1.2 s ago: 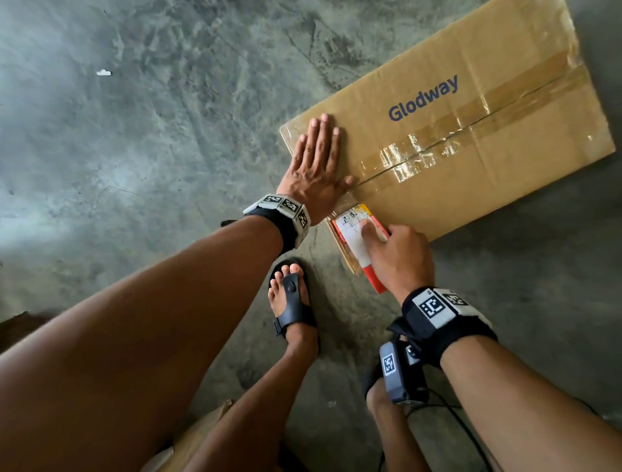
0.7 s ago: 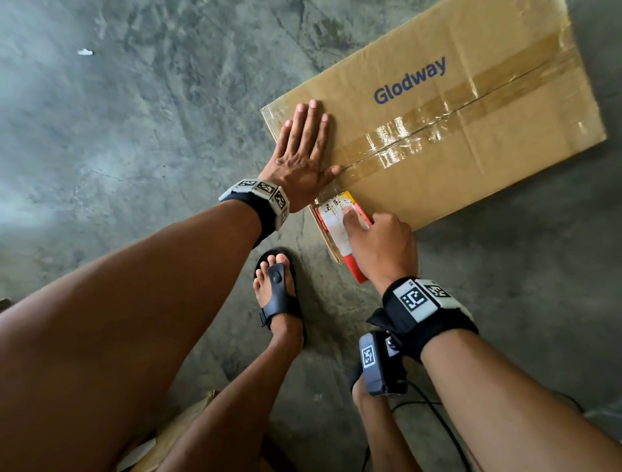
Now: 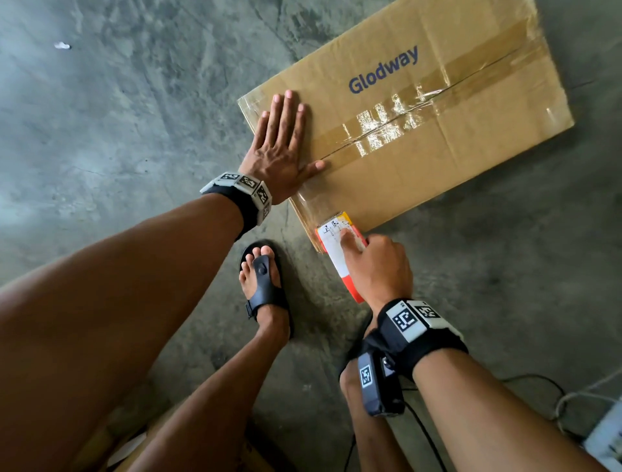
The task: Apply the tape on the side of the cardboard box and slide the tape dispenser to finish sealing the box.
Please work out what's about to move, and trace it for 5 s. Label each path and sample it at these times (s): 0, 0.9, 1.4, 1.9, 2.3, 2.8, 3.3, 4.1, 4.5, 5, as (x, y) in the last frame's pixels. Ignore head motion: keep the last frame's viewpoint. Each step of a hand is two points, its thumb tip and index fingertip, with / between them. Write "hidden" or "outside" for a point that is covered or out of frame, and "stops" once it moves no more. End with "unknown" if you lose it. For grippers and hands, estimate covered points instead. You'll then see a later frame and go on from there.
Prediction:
red and yellow tape dispenser: (342, 251) (373, 302) (354, 280) (378, 281) (401, 266) (412, 250) (413, 249) (410, 175) (450, 159) (554, 206)
left hand: (323, 161)/(298, 108) (338, 191)/(316, 142) (336, 190)/(315, 143) (347, 211)/(315, 144) (362, 229)/(313, 173) (351, 245)/(315, 176) (344, 243)/(327, 182) (300, 251)/(297, 254) unknown
right hand: (346, 230)/(359, 253) (377, 283)/(388, 307) (361, 258)/(375, 273) (381, 258)/(394, 281) (414, 239)/(421, 277) (422, 223)/(426, 260) (422, 225)/(430, 263) (403, 198)/(423, 204) (445, 186)/(459, 182) (559, 231)/(563, 222)

